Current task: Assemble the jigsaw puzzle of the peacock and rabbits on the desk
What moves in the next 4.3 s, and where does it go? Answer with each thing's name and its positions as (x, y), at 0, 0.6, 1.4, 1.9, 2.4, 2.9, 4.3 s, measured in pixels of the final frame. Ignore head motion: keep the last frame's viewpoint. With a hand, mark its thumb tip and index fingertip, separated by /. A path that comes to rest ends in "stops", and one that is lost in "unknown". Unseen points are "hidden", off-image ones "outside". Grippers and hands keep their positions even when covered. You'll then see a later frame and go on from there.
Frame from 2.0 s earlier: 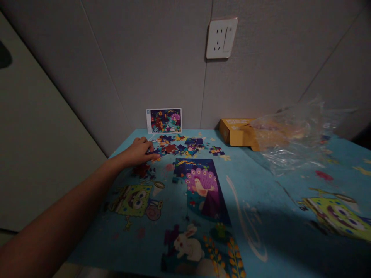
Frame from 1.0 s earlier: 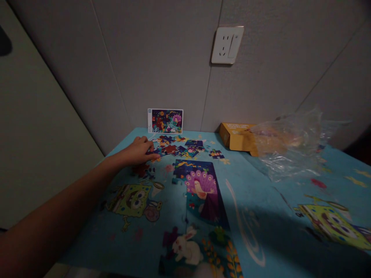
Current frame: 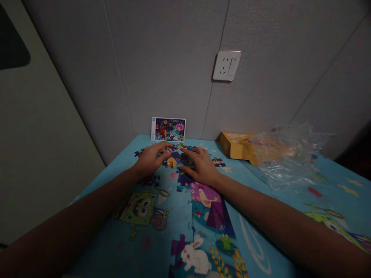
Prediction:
puzzle piece with yellow crescent: (171, 162) (179, 164) (189, 157) (188, 157) hidden hidden hidden
left hand: (170, 153)/(173, 147) (177, 167)/(180, 156) (167, 166)/(165, 156) (167, 167)/(165, 157) (166, 162)/(169, 151) (172, 162)/(177, 147) (179, 170)/(183, 151)
right hand: (181, 167)/(180, 149) (178, 172)/(180, 155) (189, 158)/(187, 153) (187, 160)/(186, 154) (182, 166)/(179, 154) (182, 167)/(176, 157) (187, 158)/(190, 166)

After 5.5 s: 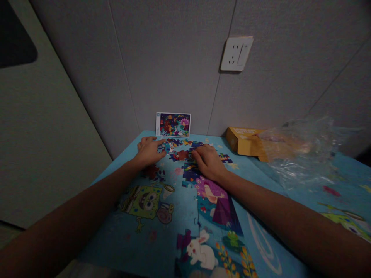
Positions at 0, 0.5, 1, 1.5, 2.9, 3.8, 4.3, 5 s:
red-brown puzzle piece: (182, 155) (183, 155) (184, 152) (180, 146) (167, 148) hidden hidden hidden
left hand: (165, 151)/(165, 139) (181, 161)/(183, 157) (180, 158)/(185, 146) (178, 152)/(180, 142) (171, 152)/(168, 141) (176, 158)/(179, 142) (177, 156)/(181, 144) (179, 156)/(184, 147)
right hand: (193, 153)/(194, 161) (193, 157)/(188, 157) (186, 161)/(187, 147) (188, 158)/(189, 143) (193, 155)/(191, 153) (191, 160)/(188, 153) (193, 159)/(190, 149) (193, 158)/(190, 150)

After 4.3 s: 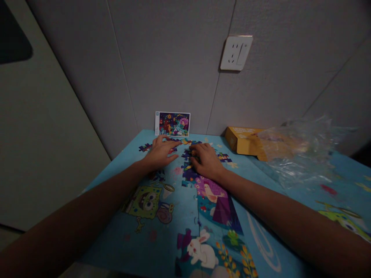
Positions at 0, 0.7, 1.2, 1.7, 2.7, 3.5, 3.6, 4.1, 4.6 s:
dark purple puzzle piece: (145, 148) (145, 148) (145, 148) (145, 148) (145, 148) (150, 146) (151, 146) (158, 142) hidden
left hand: (176, 155)/(180, 143) (178, 156)/(183, 146) (169, 148)/(171, 139) unknown

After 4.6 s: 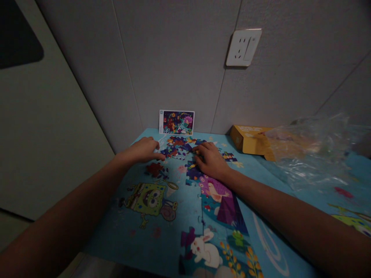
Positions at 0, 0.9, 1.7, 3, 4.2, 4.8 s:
left hand: (165, 155)/(160, 149) (177, 161)/(185, 153) (180, 165)/(184, 155) (180, 154)/(176, 149) (182, 158)/(188, 138) (175, 151)/(173, 143)
right hand: (196, 157)/(193, 152) (232, 141)/(229, 140) (226, 158)/(228, 152) (201, 154)/(199, 151) (208, 149)/(204, 148) (207, 152)/(211, 141)

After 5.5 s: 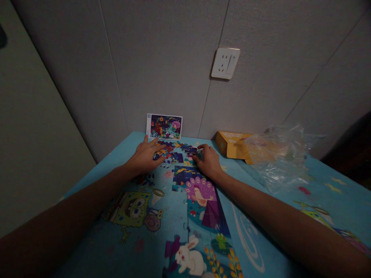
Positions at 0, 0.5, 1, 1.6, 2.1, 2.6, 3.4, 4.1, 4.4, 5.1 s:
left hand: (165, 157)/(165, 146) (176, 177)/(189, 160) (159, 151)/(158, 145) (160, 154)/(157, 151) (165, 161)/(178, 156) (147, 157)/(154, 147) (169, 164)/(176, 151) (169, 169)/(172, 154) (161, 162)/(163, 156) (164, 157)/(160, 150)
right hand: (196, 155)/(198, 149) (190, 153)/(194, 153) (188, 157)/(189, 151) (193, 151)/(197, 150) (180, 165)/(183, 163) (179, 169)/(175, 159) (185, 162)/(178, 156) (180, 171)/(171, 161) (180, 170)/(173, 163) (181, 168)/(177, 163)

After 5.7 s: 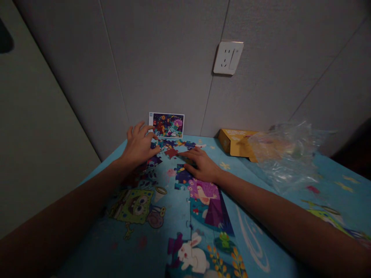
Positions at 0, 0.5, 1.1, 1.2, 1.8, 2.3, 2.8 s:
teal puzzle piece with white patch: hidden (170, 155) (185, 164) (185, 164) (185, 183) (183, 219) (167, 237)
left hand: (158, 146)/(157, 140) (170, 146)/(169, 148) (178, 167)/(181, 164) (179, 168)/(180, 166) (181, 193)/(177, 186) (173, 215)/(191, 172) (178, 184)/(191, 179)
right hand: (183, 166)/(177, 155) (181, 167)/(180, 155) (187, 156)/(190, 160) (187, 156)/(189, 160) (180, 172)/(185, 176) (177, 209)/(183, 206) (169, 223)/(171, 221)

